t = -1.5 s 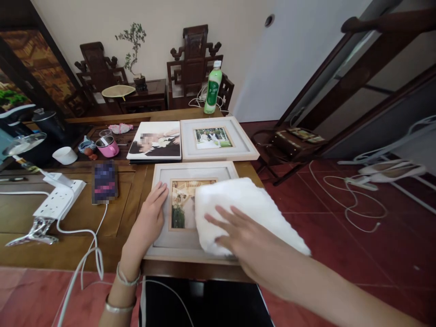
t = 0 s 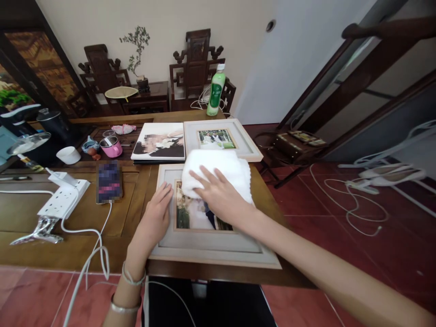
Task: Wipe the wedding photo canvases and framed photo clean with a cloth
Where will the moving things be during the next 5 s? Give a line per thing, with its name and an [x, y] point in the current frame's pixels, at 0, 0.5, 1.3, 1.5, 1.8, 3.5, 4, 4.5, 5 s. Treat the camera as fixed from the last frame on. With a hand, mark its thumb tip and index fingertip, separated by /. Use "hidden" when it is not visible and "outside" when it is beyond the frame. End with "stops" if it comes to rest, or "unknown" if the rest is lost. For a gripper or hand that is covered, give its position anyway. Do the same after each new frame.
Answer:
white cleaning cloth: [217, 176] [216, 218] [198, 190] [201, 205] [202, 233] [236, 139] [206, 169] [254, 185] [268, 228]
left hand: [166, 205]/[177, 190] [164, 207]/[176, 189] [173, 205]/[173, 181] [171, 205]/[174, 183] [171, 201]/[177, 188] [167, 203]/[179, 191] [165, 204]/[180, 189] [166, 204]/[177, 191] [166, 204]/[179, 194]
right hand: [205, 196]/[191, 194] [210, 251]/[194, 250] [172, 209]/[164, 196] [171, 232]/[166, 218] [178, 274]/[171, 257] [230, 171]/[222, 176] [206, 185]/[195, 187] [262, 203]/[237, 201] [295, 261]/[254, 252]

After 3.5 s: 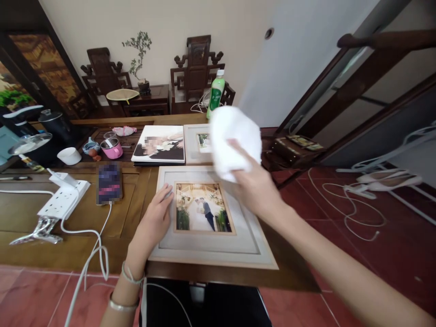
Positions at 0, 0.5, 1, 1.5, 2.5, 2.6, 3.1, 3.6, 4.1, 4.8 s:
white cleaning cloth: [235, 144] [205, 172] [253, 188] [266, 231] [276, 265] [274, 268] [237, 170] [258, 235] [232, 179] [243, 241]
right hand: [229, 174]/[221, 179] [206, 187]/[195, 190] [260, 207]/[236, 204] [291, 264]/[251, 255] [282, 297]/[262, 305] [281, 300]/[262, 309] [239, 189]/[220, 182] [261, 269]/[235, 269] [220, 197]/[209, 192] [243, 275]/[219, 272]

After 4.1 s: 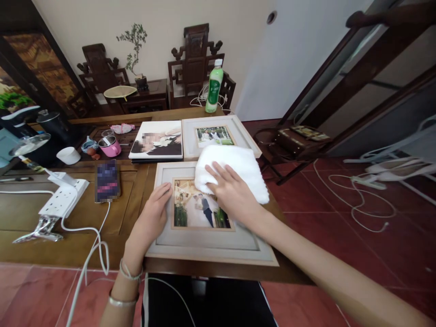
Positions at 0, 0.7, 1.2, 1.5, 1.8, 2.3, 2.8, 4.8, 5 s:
white cleaning cloth: [230, 173] [241, 236] [222, 174] [234, 214] [225, 215] [216, 192] [212, 208] hidden [271, 234]
right hand: [218, 192]/[207, 187] [240, 270]/[216, 267] [207, 194]/[198, 193] [228, 249]/[208, 243] [220, 244]/[197, 242] [202, 214]/[193, 212] [201, 236]/[187, 233] unknown

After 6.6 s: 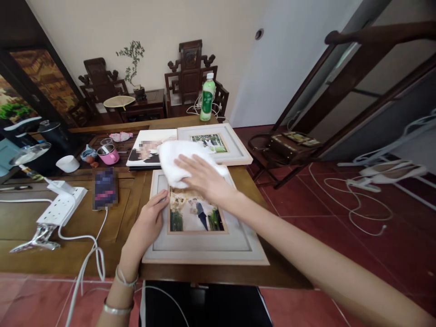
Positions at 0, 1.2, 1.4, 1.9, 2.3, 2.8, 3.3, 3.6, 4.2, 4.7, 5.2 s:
white cleaning cloth: [189, 163] [268, 236] [243, 194] [247, 197] [254, 245] [230, 174] [240, 238] [227, 184] [238, 239] [219, 180] [226, 235]
right hand: [193, 183]/[184, 183] [273, 259]/[250, 267] [257, 220]/[233, 216] [247, 222]/[230, 221] [269, 284]/[240, 283] [226, 193]/[214, 192] [238, 271]/[216, 268] [221, 205]/[207, 198] [241, 272]/[216, 270] [212, 201]/[201, 199] [229, 268]/[203, 267]

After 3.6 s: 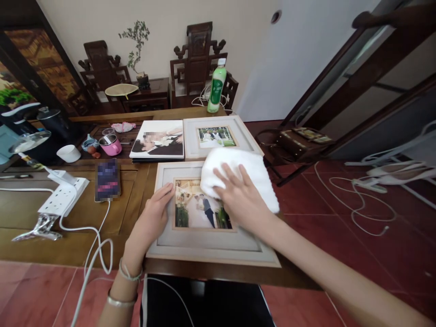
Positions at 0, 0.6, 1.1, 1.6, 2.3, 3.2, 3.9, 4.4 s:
white cleaning cloth: [237, 179] [249, 238] [228, 174] [236, 232] [227, 207] [210, 200] [199, 185] [202, 233]
left hand: [162, 205]/[178, 190] [163, 205]/[179, 190] [162, 206]/[178, 190] [163, 205]/[178, 189] [165, 203]/[177, 188] [163, 204]/[175, 188] [162, 197]/[168, 180] [162, 198]/[173, 189]
right hand: [229, 201]/[214, 193] [252, 271]/[224, 268] [220, 197]/[208, 193] [239, 267]/[210, 265] [218, 238]/[201, 234] [198, 232]/[187, 227] [180, 205]/[173, 200] [174, 272]/[171, 260]

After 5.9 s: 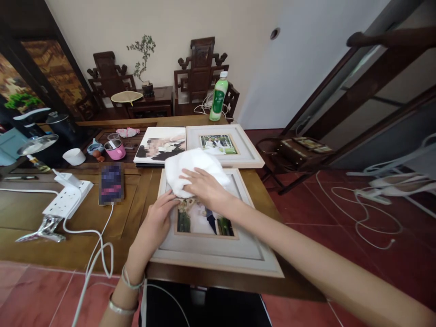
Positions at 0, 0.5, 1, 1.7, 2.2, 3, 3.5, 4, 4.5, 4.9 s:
white cleaning cloth: [194, 173] [251, 178] [284, 262] [251, 191] [262, 250] [266, 241] [232, 182] [253, 238] [224, 180] [237, 227]
left hand: [164, 212]/[182, 202] [165, 212]/[182, 200] [171, 209]/[180, 198] [178, 208]/[181, 194] [179, 209]/[183, 192] [176, 207]/[182, 192] stops
right hand: [194, 190]/[183, 191] [260, 194]/[237, 196] [286, 288]/[264, 296] [244, 209]/[229, 206] [274, 284]/[239, 273] [259, 270]/[236, 268] [221, 202]/[212, 201] [244, 270]/[224, 269] [214, 202]/[206, 201] [231, 262]/[209, 256]

